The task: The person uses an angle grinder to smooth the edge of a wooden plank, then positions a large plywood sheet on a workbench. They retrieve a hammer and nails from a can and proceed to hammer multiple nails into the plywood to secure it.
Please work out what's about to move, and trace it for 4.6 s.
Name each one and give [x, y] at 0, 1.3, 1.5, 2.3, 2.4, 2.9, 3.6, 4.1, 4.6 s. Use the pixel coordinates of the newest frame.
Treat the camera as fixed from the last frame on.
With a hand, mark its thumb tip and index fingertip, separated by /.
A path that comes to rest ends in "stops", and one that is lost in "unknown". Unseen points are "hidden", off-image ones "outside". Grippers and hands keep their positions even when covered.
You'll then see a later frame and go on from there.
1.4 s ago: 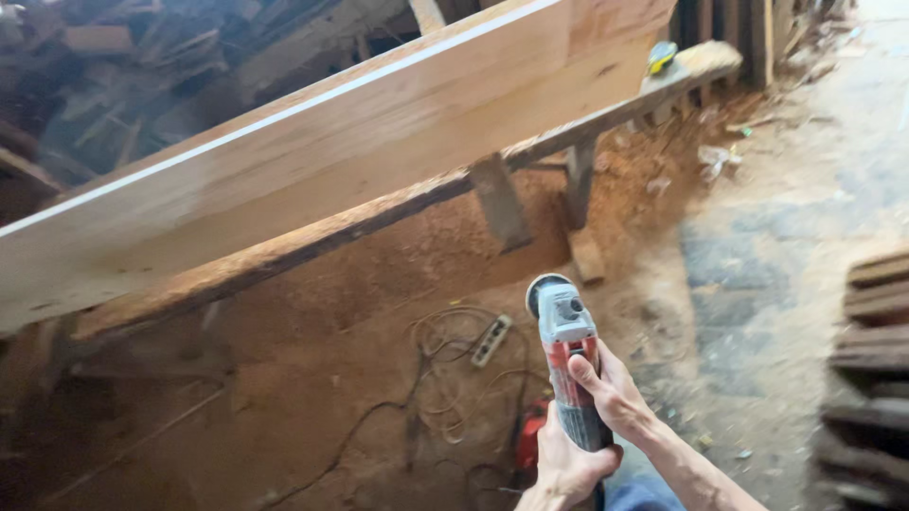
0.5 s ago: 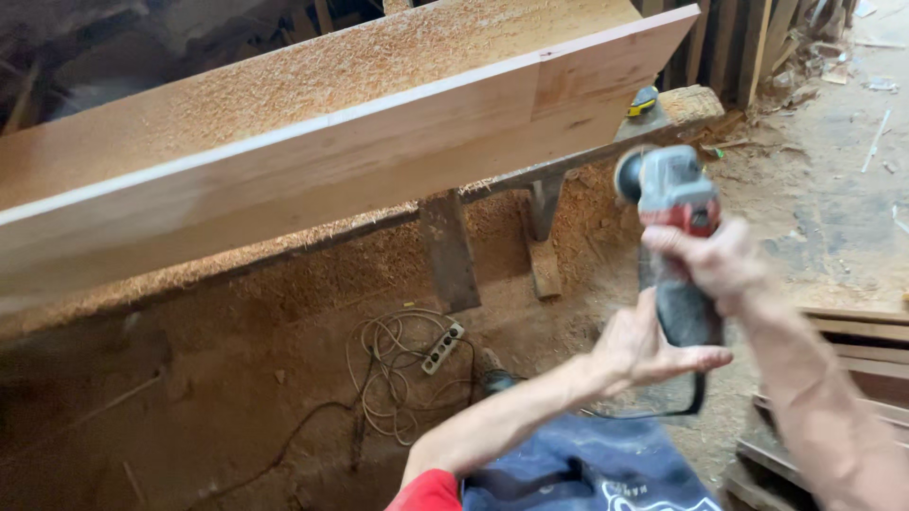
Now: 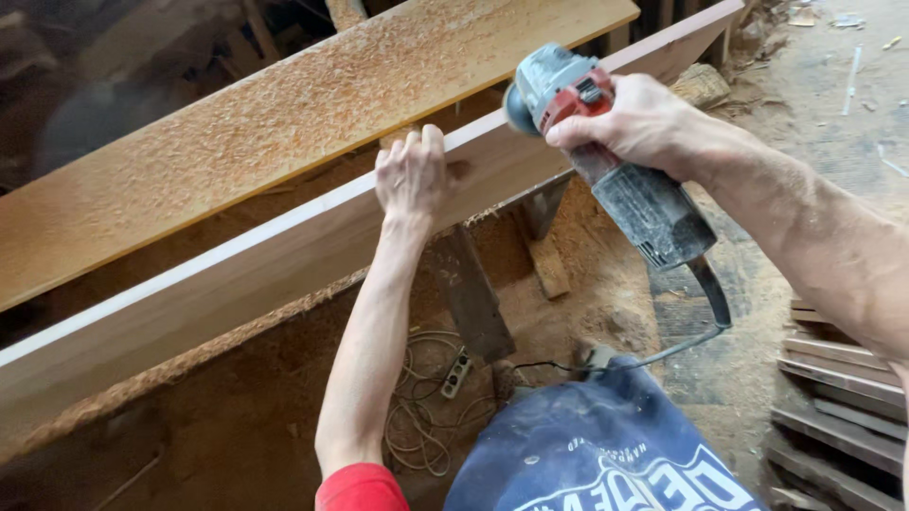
red and grey angle grinder: [608, 159] [692, 114] [692, 109] [731, 94] [758, 89] [674, 109] [764, 129] [721, 267] [752, 272]
large pale wooden board: [348, 241] [371, 240] [364, 238] [403, 227] [417, 221] [367, 244] [364, 235] [353, 212] [353, 212]
left hand: [467, 153]/[427, 116] [468, 152]/[433, 150] [466, 152]/[431, 151] [451, 158]/[433, 154] [437, 161]/[433, 153] [453, 149]/[432, 153] [465, 148]/[433, 147] [530, 193]/[532, 198] [674, 310]/[671, 305]
right hand: [557, 140]/[576, 143] [632, 101]/[642, 92] [631, 92]/[646, 83] [677, 91]/[686, 74] [703, 78]/[722, 73] [625, 104]/[642, 99] [795, 48]/[733, 89] [781, 239]/[716, 235] [762, 274]/[727, 266]

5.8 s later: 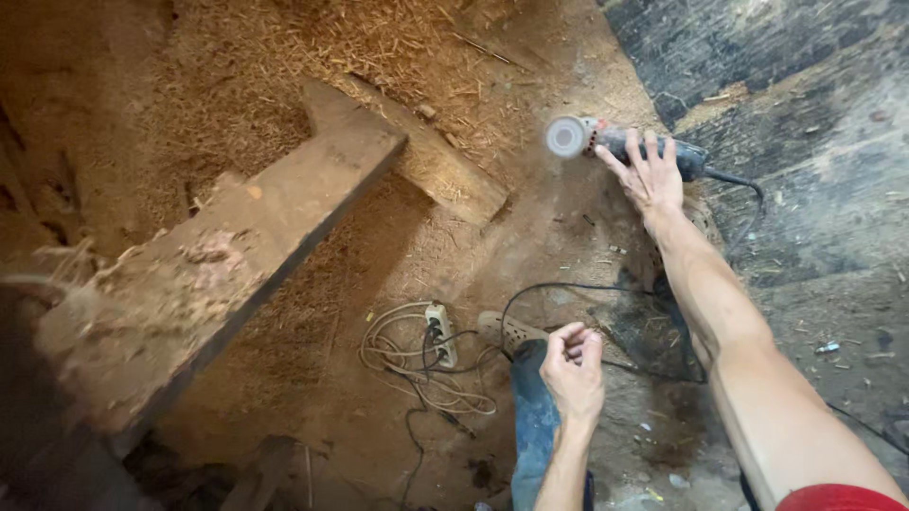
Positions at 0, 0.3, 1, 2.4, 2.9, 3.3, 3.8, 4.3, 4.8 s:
red and grey angle grinder: [625, 146] [629, 166] stops
large pale wooden board: [70, 472] [70, 472] [70, 472] [70, 472] outside outside outside outside [206, 487]
left hand: [597, 330]/[584, 322] [622, 405]/[608, 389] outside outside outside outside outside outside outside
right hand: [632, 168]/[600, 145] [659, 239]/[631, 203] outside outside outside outside outside outside outside

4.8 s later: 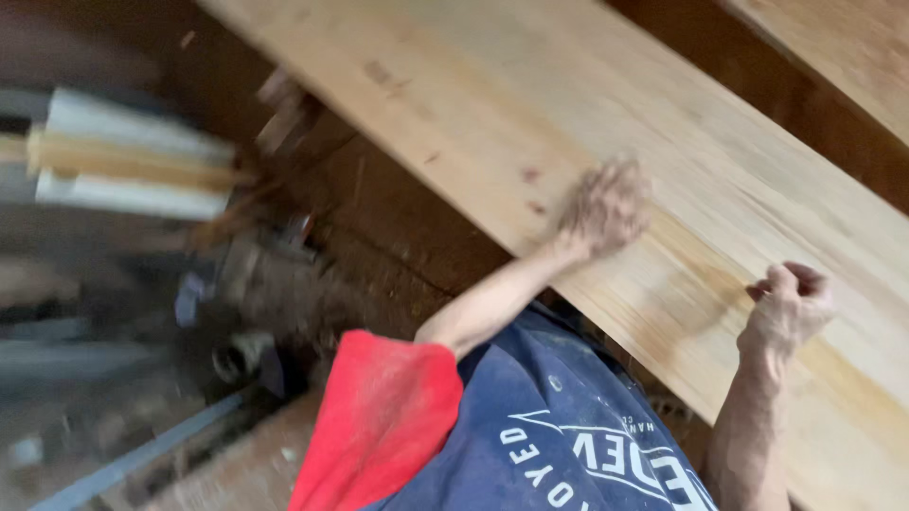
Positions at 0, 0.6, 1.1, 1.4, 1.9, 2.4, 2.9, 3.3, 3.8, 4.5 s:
large pale wooden board: [639, 199] [538, 88] [538, 88] [393, 34] [384, 63] [429, 74] [422, 52] [576, 149] stops
notched wooden batten: [277, 88] [277, 88] [277, 88] [301, 104] [332, 125] [327, 176] [322, 231] [477, 57] outside outside
left hand: [644, 213]/[643, 178] [338, 198]/[335, 193] [237, 59]/[240, 59] outside/[255, 7] [265, 7]/[278, 5] [286, 15]/[298, 18] [287, 20]/[290, 30] [293, 67]/[284, 73] [312, 109]/[301, 110] [388, 209]/[381, 200]
right hand: [777, 273]/[783, 268] [384, 193]/[389, 191] [276, 89]/[330, 95] [277, 68]/[308, 92] [299, 123]/[316, 142] unknown

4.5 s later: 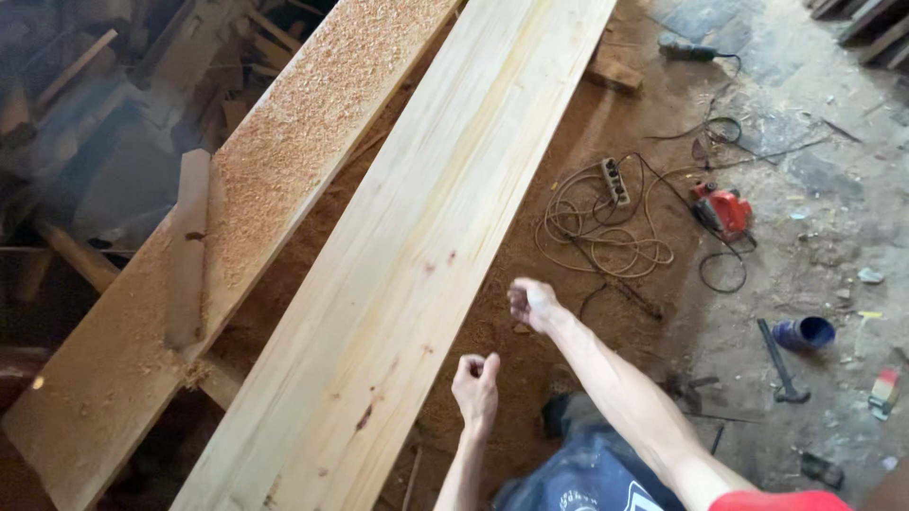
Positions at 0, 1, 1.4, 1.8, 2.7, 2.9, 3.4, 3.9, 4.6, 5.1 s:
large pale wooden board: [419, 241] [471, 250] [422, 315] [411, 320] [410, 295] [418, 295] [460, 146] stops
left hand: [494, 355]/[488, 368] [479, 348]/[460, 311] [482, 300]/[453, 292] [415, 416]/[412, 461] [467, 320]/[461, 373] [480, 324]/[475, 347] [478, 313]/[479, 320] [518, 278]/[514, 280] [600, 215]/[596, 217] [691, 191]/[680, 190]
right hand: [516, 276]/[513, 282] [515, 251]/[517, 248] [522, 208]/[518, 211] [526, 205]/[517, 201] [549, 167]/[539, 176] [551, 183]/[543, 201] [556, 276]/[567, 286] [591, 280]/[596, 280] [723, 223]/[723, 221] [791, 315]/[786, 320]

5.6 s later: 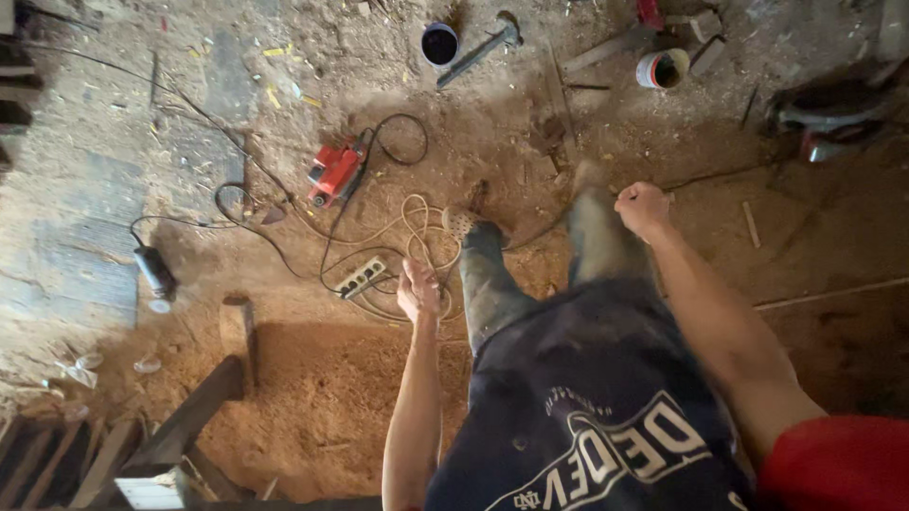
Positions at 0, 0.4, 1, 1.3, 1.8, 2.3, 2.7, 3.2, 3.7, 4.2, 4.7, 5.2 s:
white and red can of nails: [662, 68] [662, 68] [641, 78] [512, 121] [449, 181] [495, 263] [642, 488] outside outside outside outside outside
black-handled claw hammer: [479, 51] [479, 51] [479, 51] [479, 51] [501, 54] [528, 185] [565, 270] outside outside outside stops
left hand: [412, 261]/[427, 270] [562, 163]/[560, 170] [585, 113]/[573, 118] [513, 133]/[492, 125] [449, 198]/[431, 192] [504, 283]/[474, 277] [680, 501]/outside outside outside outside outside outside
right hand: [617, 202]/[622, 200] [632, 122]/[634, 121] [631, 101]/[638, 93] [529, 150]/[523, 147] [482, 66]/[490, 59] [542, 188]/[529, 179] [575, 261]/[555, 256] outside outside outside outside outside

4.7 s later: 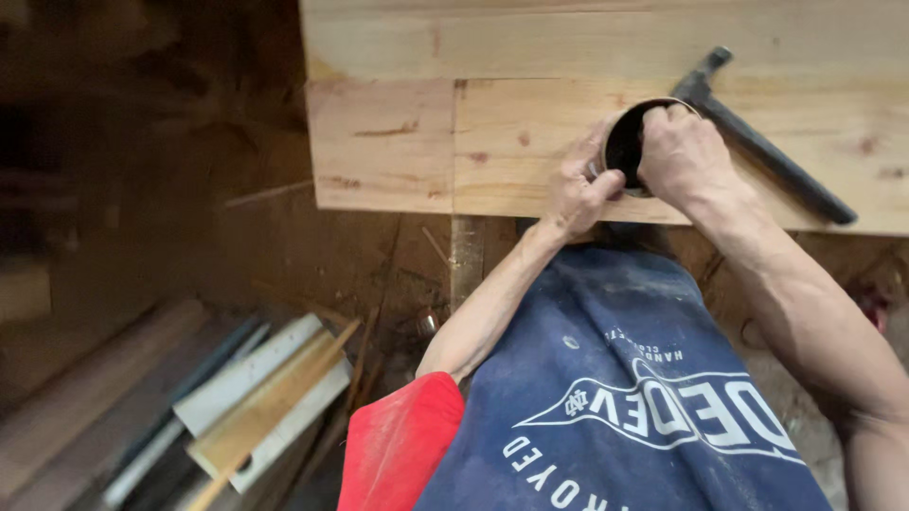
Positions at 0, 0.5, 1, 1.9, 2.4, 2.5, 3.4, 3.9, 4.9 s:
black-handled claw hammer: [756, 139] [756, 139] [756, 139] [698, 50] [519, 87] [523, 86] [484, 97] [476, 102] [470, 102]
thin metal nail: hidden hidden [656, 236] [447, 113] stops
left hand: [614, 176]/[612, 119] [634, 203]/[650, 188] [629, 247]/[649, 236] [437, 120]/[433, 112] [435, 121]/[434, 117] [438, 122]/[437, 118] [445, 120]/[427, 121] [443, 121]/[419, 126] [445, 121]/[417, 131]
right hand: [645, 143]/[654, 131] [661, 186]/[658, 185] [670, 230]/[665, 224] [687, 82]/[687, 65] [517, 102]/[515, 92] [516, 98]/[515, 88] [482, 106]/[451, 76] [476, 111]/[451, 82] [468, 111]/[448, 81]

